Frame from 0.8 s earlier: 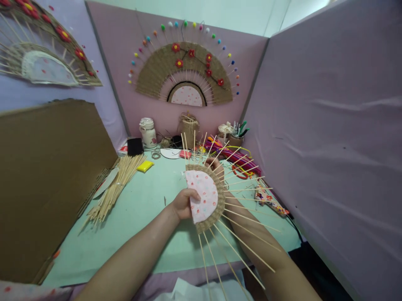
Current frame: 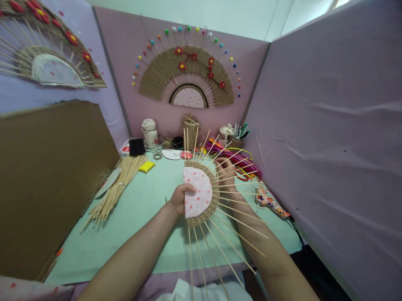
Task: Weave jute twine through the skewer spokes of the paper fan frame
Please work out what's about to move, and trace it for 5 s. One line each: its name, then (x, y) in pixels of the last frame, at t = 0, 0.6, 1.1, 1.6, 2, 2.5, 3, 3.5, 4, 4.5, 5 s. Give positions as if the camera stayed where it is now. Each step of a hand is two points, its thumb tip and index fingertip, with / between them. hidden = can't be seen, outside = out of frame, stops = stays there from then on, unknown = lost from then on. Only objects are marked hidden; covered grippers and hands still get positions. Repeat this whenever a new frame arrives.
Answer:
jute twine strand: (217, 166) (226, 180) (226, 180) (228, 181) (225, 175) (216, 177) (217, 185) (218, 184) (217, 184) (218, 181) (223, 178)
left hand: (194, 192)/(204, 184) (187, 184)/(198, 175) (189, 185)/(202, 176) (190, 186)/(204, 178) (190, 189)/(204, 181) (188, 187)/(202, 178) (189, 186)/(202, 177) (191, 183)/(199, 178) (191, 183)/(199, 179) (192, 186)/(201, 182) (188, 182)/(198, 179)
right hand: (216, 162)/(217, 161) (235, 157)/(238, 154) (243, 157)/(250, 153) (248, 157)/(253, 152) (228, 160)/(230, 159) (204, 173)/(203, 171) (207, 173)/(205, 172) (207, 173)/(208, 173) (206, 171)/(207, 172) (209, 169)/(211, 169) (226, 166)/(227, 163)

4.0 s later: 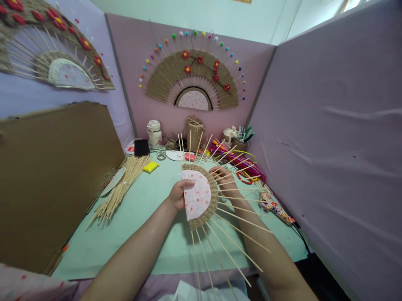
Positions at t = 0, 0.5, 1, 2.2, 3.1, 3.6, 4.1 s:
jute twine strand: (220, 186) (222, 183) (226, 181) (217, 169) (210, 169) (210, 167) (213, 170)
right hand: (210, 173)/(211, 174) (213, 170)/(214, 171) (230, 168)/(231, 165) (213, 145)/(212, 146) (193, 153)/(193, 154) (198, 149)/(200, 151) (203, 147)/(204, 148)

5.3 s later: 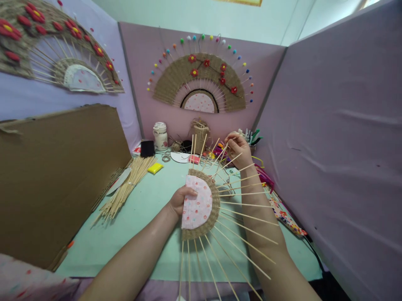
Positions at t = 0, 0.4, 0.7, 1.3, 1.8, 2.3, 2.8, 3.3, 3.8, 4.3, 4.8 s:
paper fan frame with skewer spokes: (204, 204) (205, 205) (202, 204) (200, 203) (199, 202) (199, 203) (199, 202) (179, 196) (148, 184) (169, 195) (174, 186)
jute twine strand: (225, 177) (222, 180) (216, 183) (211, 172) (215, 178) (216, 178) (217, 172) (213, 172) (228, 182) (207, 186) (206, 180)
left hand: (196, 195)/(206, 190) (196, 196)/(206, 190) (194, 195)/(205, 189) (188, 177)/(197, 179) (188, 177)/(192, 178) (188, 178)/(197, 181) (190, 178)/(197, 181) (165, 172)/(168, 171) (152, 161)/(156, 161) (175, 172)/(174, 172) (182, 165)/(182, 166)
right hand: (228, 141)/(230, 138) (213, 150)/(214, 148) (180, 166)/(183, 164) (197, 156)/(198, 157) (201, 159)/(203, 158) (206, 159)/(206, 156) (211, 157)/(208, 152) (218, 146)/(217, 144) (233, 153)/(234, 155) (195, 166)/(188, 166) (189, 157)/(190, 158)

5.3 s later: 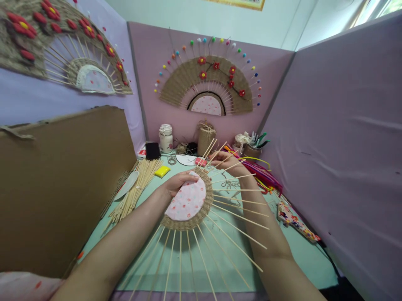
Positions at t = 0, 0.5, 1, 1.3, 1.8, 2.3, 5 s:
paper fan frame with skewer spokes: (192, 201) (194, 205) (196, 209) (198, 210) (196, 209) (198, 209) (191, 194)
jute twine strand: (230, 185) (235, 178) (235, 178) (229, 180) (224, 180) (224, 177) (226, 185)
left hand: (199, 180)/(204, 175) (200, 184)/(200, 183) (204, 189)/(205, 190) (206, 189)/(207, 188) (203, 182)/(206, 180) (204, 179)/(210, 175) (192, 164)/(191, 160)
right hand: (212, 163)/(211, 160) (232, 151)/(234, 146) (229, 150)/(231, 147) (213, 158)/(215, 156) (188, 167)/(192, 167) (201, 160)/(204, 160) (209, 170)/(209, 167)

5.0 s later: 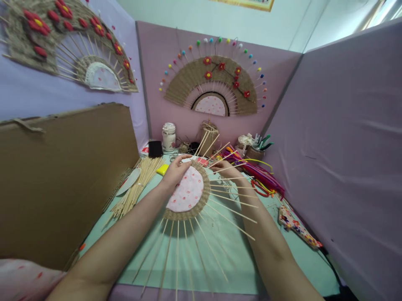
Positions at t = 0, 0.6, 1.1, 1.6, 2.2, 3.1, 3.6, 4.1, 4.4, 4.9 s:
paper fan frame with skewer spokes: (191, 192) (192, 193) (193, 200) (195, 207) (192, 202) (198, 201) (198, 206) stops
jute twine strand: (226, 186) (224, 180) (224, 176) (227, 176) (227, 177) (221, 184) (222, 187) (217, 182) (217, 182) (228, 180)
left hand: (194, 163)/(193, 159) (190, 165)/(189, 163) (197, 170)/(198, 169) (204, 176)/(205, 174) (198, 170)/(199, 168) (193, 173)/(192, 172) (195, 173)/(193, 173) (201, 179)/(201, 176) stops
right hand: (211, 169)/(210, 167) (216, 163)/(215, 165) (221, 162)/(222, 164) (224, 150)/(225, 151) (227, 157)/(228, 158) (218, 185)/(220, 187) (219, 185)/(219, 186) (219, 184)/(221, 185) (221, 184)/(222, 184) (224, 171)/(224, 171)

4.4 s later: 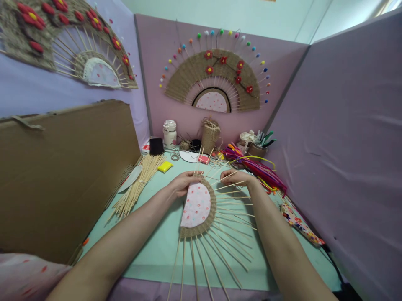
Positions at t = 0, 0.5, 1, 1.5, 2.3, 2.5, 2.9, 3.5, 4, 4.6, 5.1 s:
paper fan frame with skewer spokes: (201, 207) (200, 206) (203, 208) (203, 208) (202, 203) (200, 197) (199, 189) (204, 197) (204, 203) stops
jute twine strand: (219, 179) (229, 177) (231, 174) (230, 174) (228, 176) (227, 176) (222, 180) (222, 184) (230, 190) (235, 190) (229, 179)
left hand: (203, 180)/(203, 173) (201, 178)/(202, 174) (203, 180)/(205, 175) (203, 181)/(206, 177) (200, 175)/(201, 172) (195, 170)/(195, 166) (189, 164)/(188, 159) (196, 170)/(196, 166) (202, 177)/(204, 174) (199, 175)/(203, 171) (199, 178)/(203, 174)
right hand: (222, 181)/(223, 181) (225, 168)/(226, 168) (228, 158)/(229, 156) (230, 157)/(229, 152) (233, 154)/(232, 154) (226, 162)/(225, 162) (216, 180)/(215, 180) (207, 172)/(205, 168) (207, 176)/(206, 176) (217, 181)/(214, 179) (232, 160)/(230, 155)

